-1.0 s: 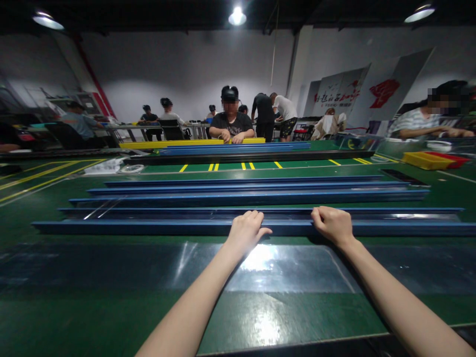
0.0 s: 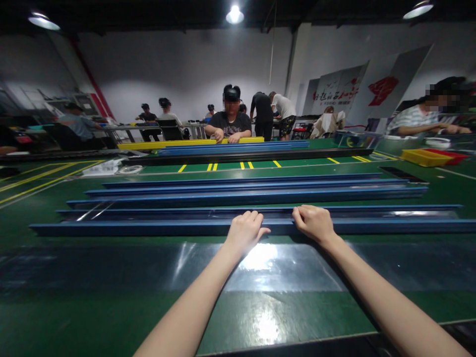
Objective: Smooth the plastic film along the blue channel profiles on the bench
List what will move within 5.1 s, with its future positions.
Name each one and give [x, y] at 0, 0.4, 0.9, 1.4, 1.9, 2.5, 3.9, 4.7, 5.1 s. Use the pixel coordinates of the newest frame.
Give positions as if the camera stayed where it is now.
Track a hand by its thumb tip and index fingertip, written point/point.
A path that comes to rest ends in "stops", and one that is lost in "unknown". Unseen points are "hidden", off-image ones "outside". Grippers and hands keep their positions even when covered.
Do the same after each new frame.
long blue channel profile lined with clear film: [266, 221] [270, 221] [293, 221] stops
right hand: [294, 209]/[300, 220] [301, 209]/[307, 221] [325, 208]/[331, 220] [320, 207]/[327, 220] [294, 211]/[300, 221] stops

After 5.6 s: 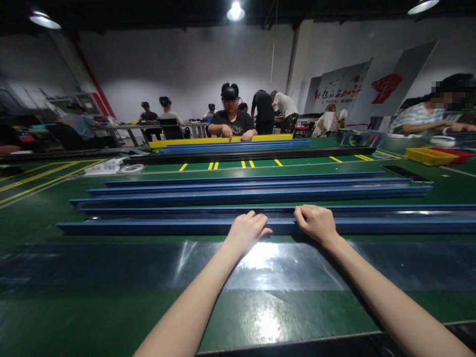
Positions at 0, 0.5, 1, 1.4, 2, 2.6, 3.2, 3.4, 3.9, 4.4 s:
long blue channel profile lined with clear film: [295, 220] [294, 220] [295, 221] [313, 219] stops
right hand: [296, 209]/[301, 220] [296, 208]/[302, 220] [297, 208]/[303, 220] [317, 206]/[322, 218] [317, 206]/[323, 218] [294, 210]/[298, 220] stops

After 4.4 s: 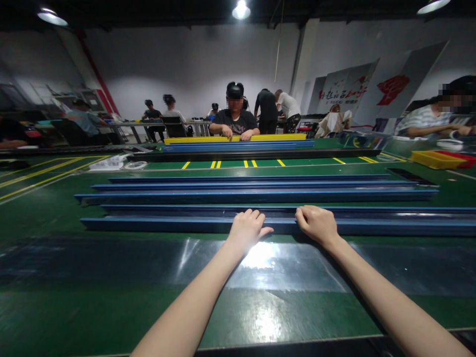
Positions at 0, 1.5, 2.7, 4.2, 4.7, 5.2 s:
long blue channel profile lined with clear film: [317, 220] [333, 221] stops
right hand: [298, 210]/[302, 220] [317, 210]/[322, 221] stops

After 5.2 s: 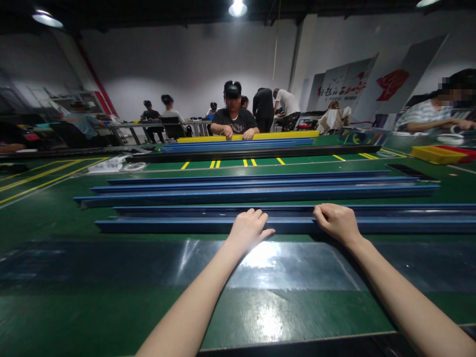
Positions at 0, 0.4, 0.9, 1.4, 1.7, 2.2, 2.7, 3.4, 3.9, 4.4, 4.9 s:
long blue channel profile lined with clear film: [332, 219] [331, 219] [332, 220] [334, 219] [334, 218] [338, 220] [339, 220] [348, 214] [358, 215] stops
left hand: [273, 231]/[263, 224] [273, 231]/[263, 225] [273, 232]/[263, 224] [273, 226]/[261, 223] [260, 213]/[251, 219] [254, 212]/[249, 217] [254, 211]/[249, 217] [255, 211]/[247, 216] [266, 227]/[256, 218] stops
right hand: [315, 208]/[321, 220] [314, 208]/[320, 220] [315, 208]/[321, 220] [311, 209]/[317, 218] [298, 209]/[305, 217] [268, 210]/[275, 218] [273, 209]/[278, 217] [287, 200]/[291, 210] [303, 201]/[307, 212] [291, 204]/[298, 215] [282, 210]/[289, 221]

